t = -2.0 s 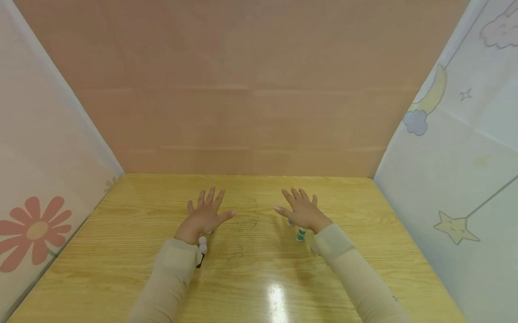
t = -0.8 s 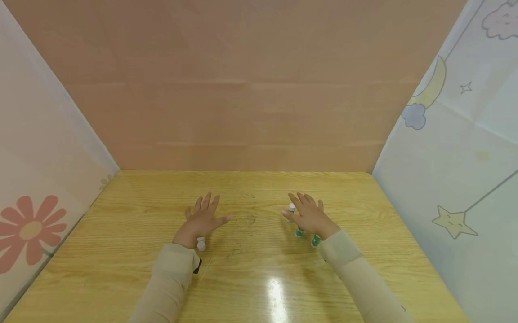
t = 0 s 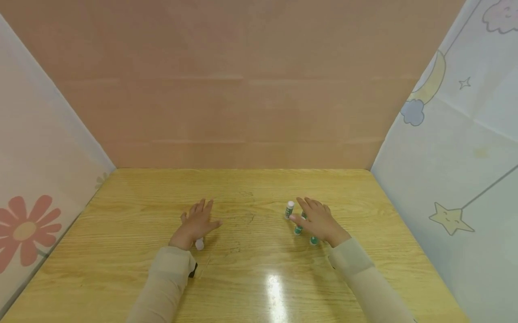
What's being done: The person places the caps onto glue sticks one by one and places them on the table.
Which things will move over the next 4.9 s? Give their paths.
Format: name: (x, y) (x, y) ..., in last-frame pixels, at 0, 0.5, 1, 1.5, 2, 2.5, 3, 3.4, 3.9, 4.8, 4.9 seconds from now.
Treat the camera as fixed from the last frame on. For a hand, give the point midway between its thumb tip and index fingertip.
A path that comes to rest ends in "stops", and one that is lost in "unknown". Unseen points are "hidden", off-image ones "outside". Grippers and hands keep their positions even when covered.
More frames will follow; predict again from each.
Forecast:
left hand: (219, 212) (218, 213) (216, 216) (215, 221) (215, 223) (212, 225) (210, 226) (209, 227) (209, 227) (209, 223) (210, 223)
right hand: (299, 208) (298, 210) (296, 212) (295, 216) (297, 221) (298, 225) (299, 229) (300, 228) (299, 230) (295, 226) (295, 225)

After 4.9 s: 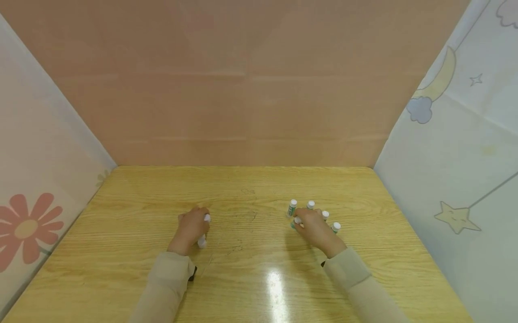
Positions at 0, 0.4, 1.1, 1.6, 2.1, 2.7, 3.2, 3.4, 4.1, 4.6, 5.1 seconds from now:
green glue stick: (295, 223) (292, 223) (276, 224) (273, 225) (271, 230) (269, 235) (266, 238) (264, 239) (262, 243) stops
white glue stick cap: (207, 218) (209, 217) (218, 220) (229, 225) (243, 226) (248, 228) (251, 228) (252, 229) (254, 233) (253, 235) (255, 238)
left hand: (211, 221) (213, 220) (224, 223) (235, 228) (251, 229) (255, 230) (257, 231) (258, 231) (261, 236) (259, 239) (261, 242)
right hand: (297, 224) (293, 224) (281, 227) (276, 227) (273, 228) (270, 230) (266, 236) (265, 238) (262, 244) (260, 245) (259, 247)

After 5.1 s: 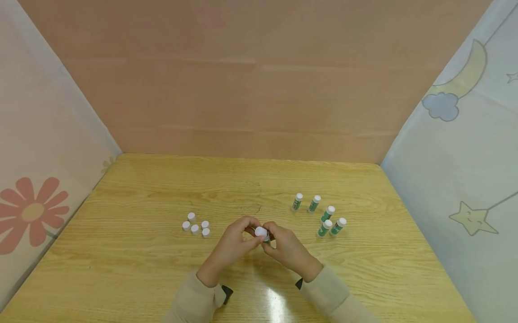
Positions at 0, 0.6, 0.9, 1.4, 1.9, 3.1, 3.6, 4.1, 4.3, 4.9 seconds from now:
green glue stick: (265, 239) (266, 241) (266, 241) (265, 240) (264, 241) (263, 241) (264, 243) (263, 249) (263, 250) (267, 247)

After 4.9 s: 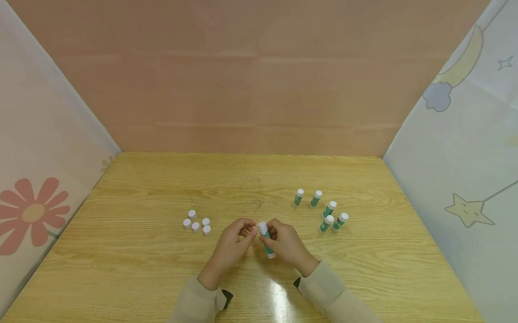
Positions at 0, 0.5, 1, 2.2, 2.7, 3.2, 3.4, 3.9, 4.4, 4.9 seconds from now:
green glue stick: (268, 244) (271, 241) (274, 241) (280, 240) stops
white glue stick cap: (263, 228) (267, 225) (271, 224) (277, 223) stops
left hand: (260, 231) (260, 232) (260, 234) (258, 236) (256, 236) (257, 236) (257, 237) (243, 236) (232, 235) (221, 234)
right hand: (266, 238) (269, 235) (274, 234) (281, 234) stops

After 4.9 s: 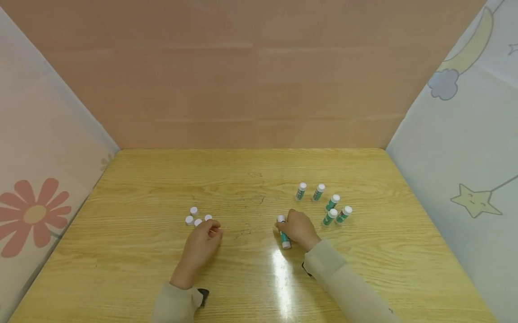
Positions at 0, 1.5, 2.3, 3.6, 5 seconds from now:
left hand: (224, 231) (212, 229) (213, 228) (215, 231) (213, 239)
right hand: (286, 228) (306, 222) (333, 223) (335, 220) (328, 225)

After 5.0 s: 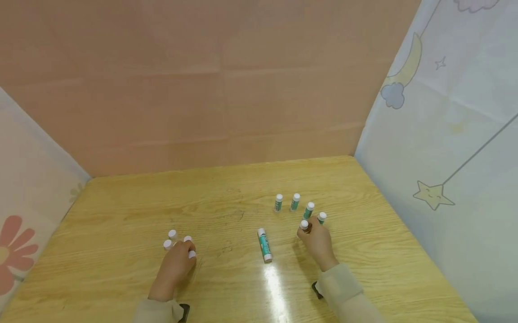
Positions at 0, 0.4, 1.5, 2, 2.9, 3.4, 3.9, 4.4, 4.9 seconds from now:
green glue stick: (303, 228) (302, 229) (303, 226) (302, 225) (298, 226) (295, 226) (291, 225) stops
white glue stick cap: (192, 255) (192, 256) (193, 256) (193, 253) (196, 248) (200, 244) (203, 242) (206, 241) (209, 241)
left hand: (194, 258) (194, 260) (194, 259) (197, 256) (202, 249) (203, 244) (206, 243) (209, 243) (213, 244)
right hand: (306, 231) (305, 232) (305, 231) (303, 230) (300, 230) (296, 230) (293, 229) stops

